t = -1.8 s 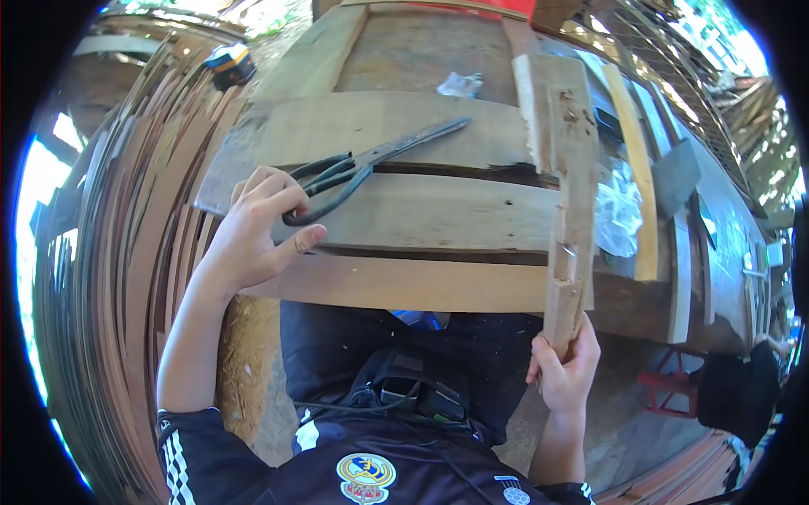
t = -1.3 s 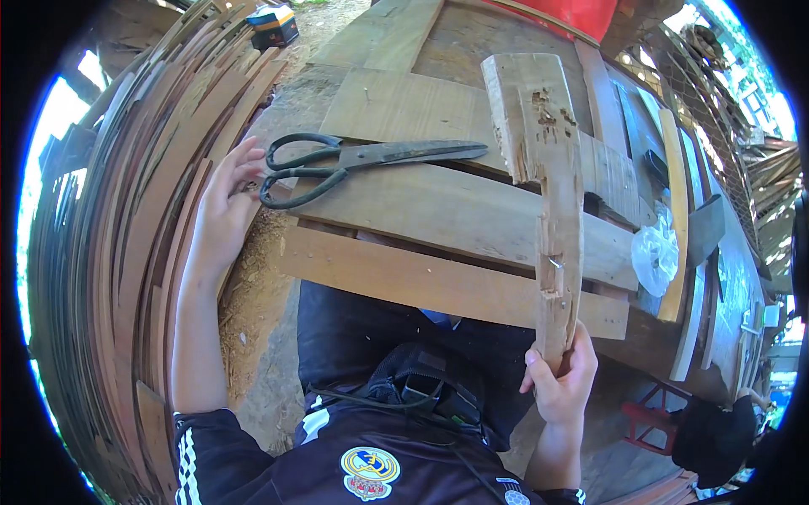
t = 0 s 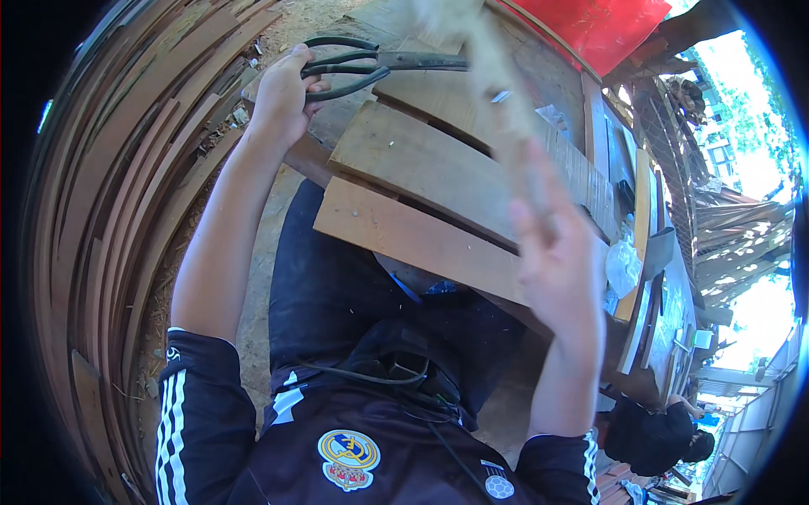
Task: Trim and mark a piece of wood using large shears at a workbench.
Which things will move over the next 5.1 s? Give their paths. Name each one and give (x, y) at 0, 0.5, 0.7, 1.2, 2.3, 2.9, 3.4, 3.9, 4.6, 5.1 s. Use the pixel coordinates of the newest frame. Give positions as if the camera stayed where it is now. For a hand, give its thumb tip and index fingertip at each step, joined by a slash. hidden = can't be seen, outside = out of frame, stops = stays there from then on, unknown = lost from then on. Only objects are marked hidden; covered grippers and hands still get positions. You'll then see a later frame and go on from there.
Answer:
large black metal shears: (387, 61) (392, 58) (398, 66) (405, 62) (400, 60) (402, 62) (378, 46) (265, 30) (361, 3) (395, 55)
notched pale wooden club: (508, 111) (545, 104) (521, 130) (496, 128) (488, 124) (508, 108) (588, 142) (633, 148) (641, 195) (532, 138)
left hand: (303, 44)/(314, 56) (308, 42)/(319, 54) (315, 45)/(328, 56) (318, 37)/(332, 49) (314, 38)/(324, 49) (321, 35)/(327, 46) (313, 77)/(321, 79) (323, 85)/(320, 92) (300, 34)/(303, 49) (319, 46)/(321, 52)
right hand: (528, 202)/(554, 141) (539, 222)/(564, 161) (520, 236)/(540, 184) (512, 230)/(527, 177) (506, 223)/(521, 167) (523, 233)/(552, 157) (591, 273)/(598, 210) (540, 359)/(555, 287) (590, 287)/(602, 252) (528, 251)/(547, 221)

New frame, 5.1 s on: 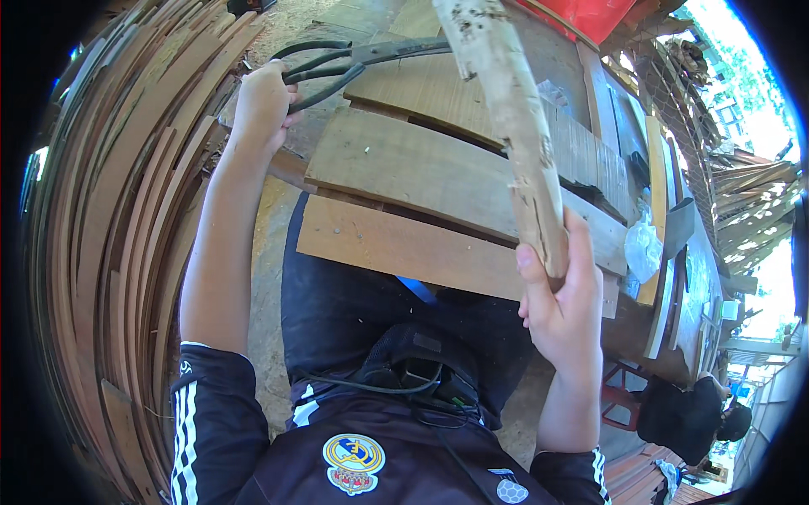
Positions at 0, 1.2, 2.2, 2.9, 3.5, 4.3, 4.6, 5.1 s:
large black metal shears: (363, 54) (371, 46) (385, 54) (380, 53) (388, 51) (375, 51) (359, 67) (347, 61)
notched pale wooden club: (518, 120) (512, 51) (793, 317) (457, 112) hidden (757, 332) (622, 91) (510, 107)
left hand: (283, 62)/(286, 67) (282, 53)/(293, 62) (298, 57)/(311, 66) (295, 62)/(308, 70) (301, 58)/(313, 64) (286, 62)/(301, 66) (272, 76)/(287, 86) (262, 73)/(276, 79)
right hand: (528, 248)/(547, 210) (519, 170)/(558, 84) unknown

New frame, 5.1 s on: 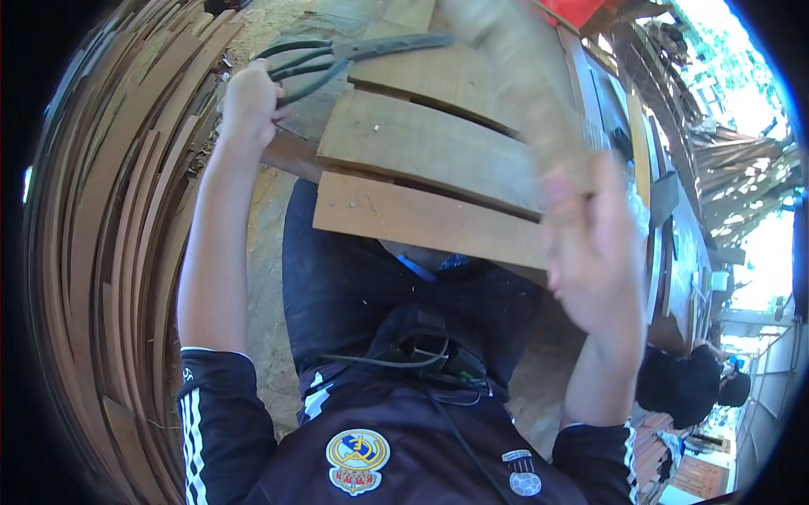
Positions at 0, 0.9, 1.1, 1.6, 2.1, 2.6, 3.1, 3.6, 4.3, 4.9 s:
large black metal shears: (344, 52) (307, 39) (308, 52) (330, 59) (330, 59) hidden hidden hidden (320, 258) (550, 240)
notched pale wooden club: (531, 88) (646, 190) (643, 182) (650, 171) (650, 181) stops
slatted wooden frame: (461, 86) (461, 86) (461, 86) (461, 86) (474, 111) (455, 74) (475, 45) (501, 20) (485, 57) (549, 81)
left hand: (262, 64)/(275, 69) (250, 54)/(259, 62) (265, 73)/(262, 92) (333, 140)/(299, 133) (334, 132)/(324, 145) (219, 54)/(233, 63) (254, 143)/(218, 119) (387, 118)/(379, 60) (310, 351)/(280, 277) (509, 338)/(528, 241)
right hand: (550, 169)/(564, 180) (622, 236)/(630, 235) (622, 227)/(634, 224) (629, 226)/(631, 217) (599, 263)/(606, 257) (553, 264)/(555, 227) (629, 234)/(611, 194) (636, 211)/(631, 160) (534, 241)/(561, 197) (561, 275)/(547, 228)

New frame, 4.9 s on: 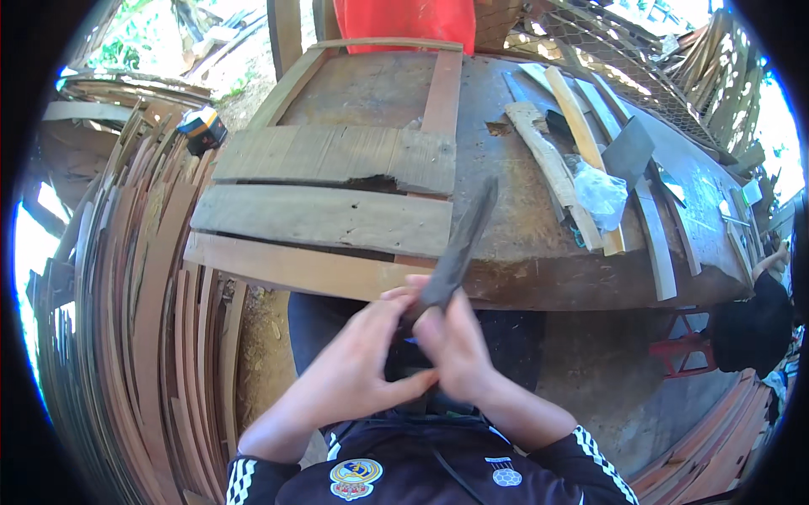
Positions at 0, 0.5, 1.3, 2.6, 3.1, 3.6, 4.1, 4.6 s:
large black metal shears: (442, 280) (513, 211) stops
long grey-brown wooden slat: (638, 183) (638, 183) (638, 183) (638, 183) (642, 202) (641, 202) (607, 92) (691, 133)
dark grey sanding belt: (628, 153) (628, 153) (628, 153) (628, 153) (628, 153) (628, 153) (636, 140) (605, 114)
left hand: (427, 382)/(410, 293) (332, 305)/(333, 249) (382, 289)/(357, 240) (95, 298)/(185, 159) unknown
right hand: (432, 316)/(429, 272) (526, 179)/(535, 152) (447, 289)/(476, 246) (634, 199)/(650, 187) (640, 244)/(666, 245) (640, 245)/(663, 244) (670, 244)/(700, 222) (709, 230)/(736, 213)

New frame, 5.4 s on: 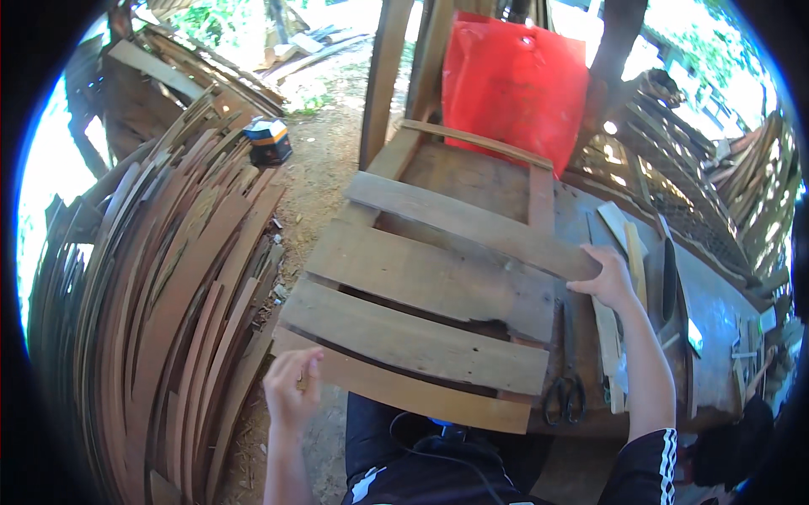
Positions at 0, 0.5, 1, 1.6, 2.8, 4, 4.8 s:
long grey-brown wooden slat: (470, 221) (475, 223) (458, 225) (458, 222) (424, 211) (432, 217) (438, 217)
left hand: (311, 358)/(317, 352) (343, 327)/(339, 315) (334, 327)/(332, 317) (334, 325)/(332, 317) (332, 324)/(331, 316) stops
right hand: (574, 289)/(584, 248) (574, 287)/(578, 247) (556, 281)/(556, 236) (553, 268)/(552, 229) (478, 250)/(485, 215) (548, 270)/(558, 244) (545, 270)/(550, 252)

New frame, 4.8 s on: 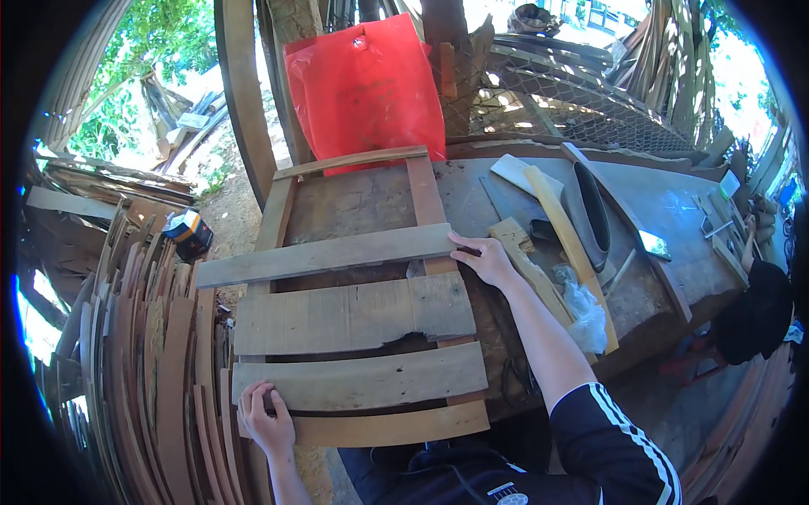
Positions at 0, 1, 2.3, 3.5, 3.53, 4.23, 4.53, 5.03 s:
long grey-brown wooden slat: (326, 255) (320, 258) (312, 262) (311, 239) (310, 240) (320, 232) stops
right hand: (452, 256)/(451, 235) (456, 256)/(455, 238) (388, 274)/(387, 233) (389, 231)/(388, 217) (391, 229)/(389, 215) (389, 219)/(379, 209) (388, 221)/(380, 210) (386, 236)/(382, 220)

